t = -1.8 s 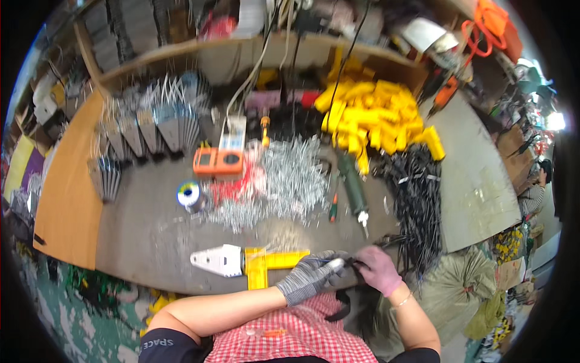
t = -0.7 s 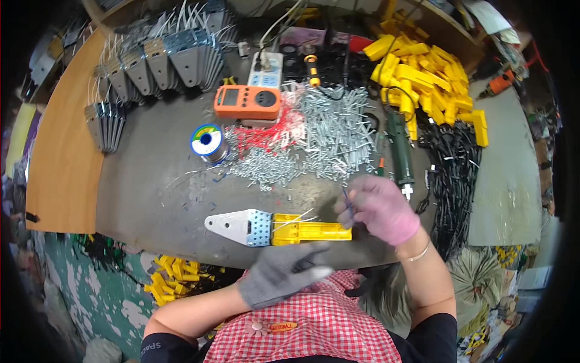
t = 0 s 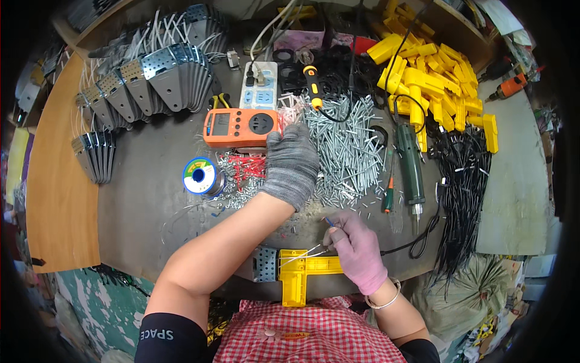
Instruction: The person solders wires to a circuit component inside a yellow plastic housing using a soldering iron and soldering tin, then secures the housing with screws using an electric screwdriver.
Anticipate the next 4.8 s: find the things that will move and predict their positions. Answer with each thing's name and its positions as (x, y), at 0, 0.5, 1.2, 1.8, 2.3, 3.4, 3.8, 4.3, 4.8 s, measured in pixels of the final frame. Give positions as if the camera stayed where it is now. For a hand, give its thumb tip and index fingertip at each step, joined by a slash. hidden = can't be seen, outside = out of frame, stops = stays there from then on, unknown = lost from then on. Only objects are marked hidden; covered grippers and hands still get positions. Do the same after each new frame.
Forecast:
black power cord: (403, 247) (408, 235) (399, 240) (397, 239) (400, 242) (410, 244) (414, 241) (407, 246) (417, 245)
small white insulating sleeve: hidden hidden (309, 219) (312, 225) (313, 234) (343, 228) (345, 231) hidden hidden
small white insulating sleeve: hidden hidden hidden hidden hidden (321, 179) (318, 196) (313, 221) hidden
left hand: (303, 154)/(299, 145) (294, 219)/(299, 209) (300, 229)/(302, 216) (299, 241)/(305, 223) (303, 243)/(307, 230) (314, 196)/(313, 185) (308, 204)/(307, 196) (309, 228)/(309, 216) (314, 228)/(307, 223)
right hand: (333, 230)/(329, 223) (329, 219)/(330, 222) (316, 225)/(318, 231) (315, 228)/(321, 242) (317, 240)/(319, 245) (344, 214)/(332, 219) (339, 215)/(329, 216) (326, 226)/(324, 223) (328, 223)/(326, 221)

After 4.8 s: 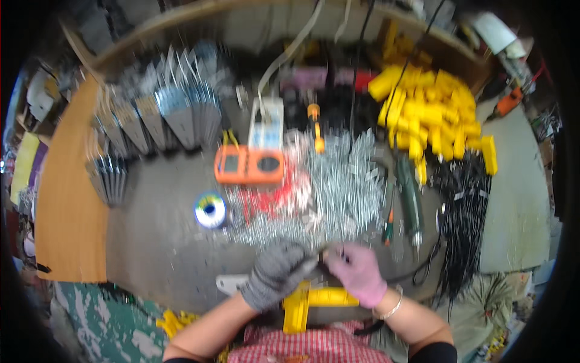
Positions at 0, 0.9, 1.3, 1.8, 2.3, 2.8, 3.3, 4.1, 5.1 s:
yellow plastic housing with metal plate: (295, 299) (295, 299) (295, 299) (295, 299) (295, 299) (297, 302) (300, 287) (285, 290) (285, 290)
black power cord: (412, 274) (423, 275) (419, 270) (415, 271) (411, 269) (412, 284) (399, 273) (396, 254) (396, 272)
left hand: (314, 262)/(307, 258) (320, 277)/(324, 267) (315, 283)/(317, 271) (311, 272)/(316, 259) (304, 288)/(297, 270) (300, 311)/(292, 296) (298, 305)/(298, 283) (270, 222)/(272, 212) (304, 265)/(304, 260)
right hand: (327, 257)/(325, 255) (322, 277)/(313, 261) (332, 279)/(332, 279) (313, 281)/(316, 280) (307, 283)/(303, 277) (316, 291)/(313, 280) (331, 249)/(331, 243) (295, 224)/(296, 218) (320, 261)/(313, 257)

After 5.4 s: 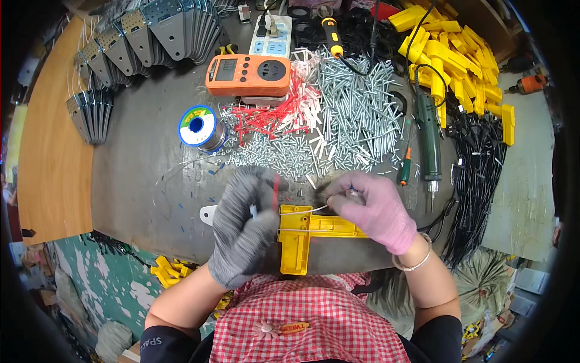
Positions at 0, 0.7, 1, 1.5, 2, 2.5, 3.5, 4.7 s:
black power cord: (428, 227) (430, 217) (430, 214) (419, 220) (417, 219) (417, 212) (427, 217) (415, 222)
short red wire: (275, 192) (324, 245) hidden hidden hidden hidden hidden hidden
small white insulating sleeve: (354, 192) (342, 199) (346, 198) (341, 209) (339, 214) (331, 231) hidden hidden
left hand: (272, 216)/(275, 202) (318, 232)/(311, 208) (309, 226)/(311, 210) (311, 221)/(309, 212) (314, 221)/(310, 208) (315, 220)/(310, 209) (309, 220)/(305, 212) (303, 237)/(316, 225)
right hand: (335, 205)/(331, 195) (323, 210)/(326, 204) (334, 210)/(331, 206) (327, 210)/(328, 211) (331, 219)/(328, 210) (331, 228)/(327, 208) (328, 216)/(328, 212) (334, 242)/(332, 225)

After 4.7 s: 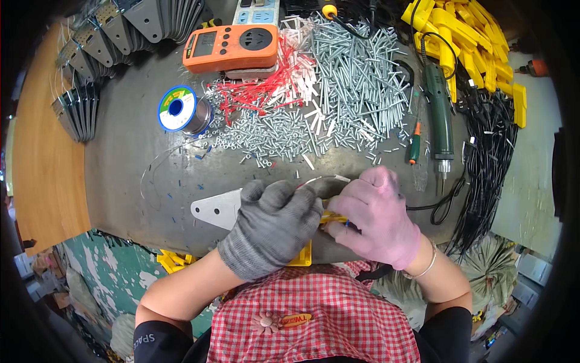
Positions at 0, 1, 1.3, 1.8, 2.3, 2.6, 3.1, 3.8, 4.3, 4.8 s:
yellow plastic housing with metal plate: (306, 247) (306, 247) (306, 247) (306, 247) (306, 247) (306, 247) (306, 247) (283, 225) (272, 224) (290, 220)
black power cord: (426, 208) (431, 216) (426, 217) (425, 214) (427, 218) (434, 219) (429, 221) (383, 228) stops
yellow and black soldering iron: (328, 6) (328, 6) (328, 6) (328, 6) (328, 6) (328, 6) (328, 6) outside (394, 30) (349, 101)
solder wire strand: (158, 157) (158, 157) (158, 157) (158, 157) (158, 157) (158, 157) (158, 157) (158, 157) (263, 231) (314, 210)
left hand: (302, 224)/(316, 211) (308, 226)/(314, 216) (309, 233)/(307, 219) (313, 230)/(306, 213) (310, 240)/(317, 228) (308, 242)/(317, 226) (316, 241)/(316, 229) (245, 242)/(250, 219) (254, 241)/(256, 225) (300, 214)/(298, 206)
right hand: (336, 229)/(334, 211) (343, 219)/(340, 207) (338, 211)/(338, 207) (337, 224)/(338, 222) (342, 226)/(340, 224) (345, 232)/(347, 234) (345, 236)/(341, 236) outside (393, 43)/(398, 23) (340, 80)/(340, 92)

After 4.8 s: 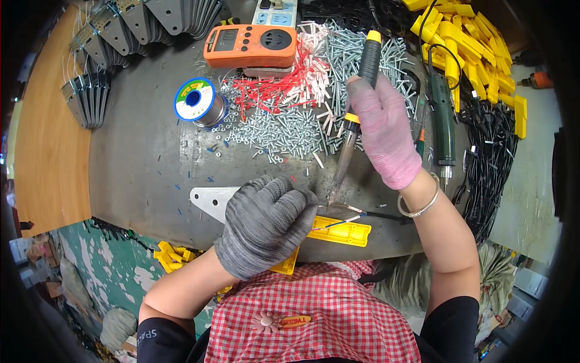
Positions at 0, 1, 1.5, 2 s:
yellow and black soldering iron: (359, 102) (355, 114) (346, 124) (347, 119)
solder wire strand: (322, 205) (318, 228) (318, 228) hidden
left hand: (307, 210)/(307, 201) (299, 236)/(303, 225) (304, 234)/(307, 223) (180, 172)/(176, 160)
right hand: (351, 82)/(350, 94) (348, 97)/(343, 107) (339, 101)/(336, 115) (337, 104)/(337, 116)

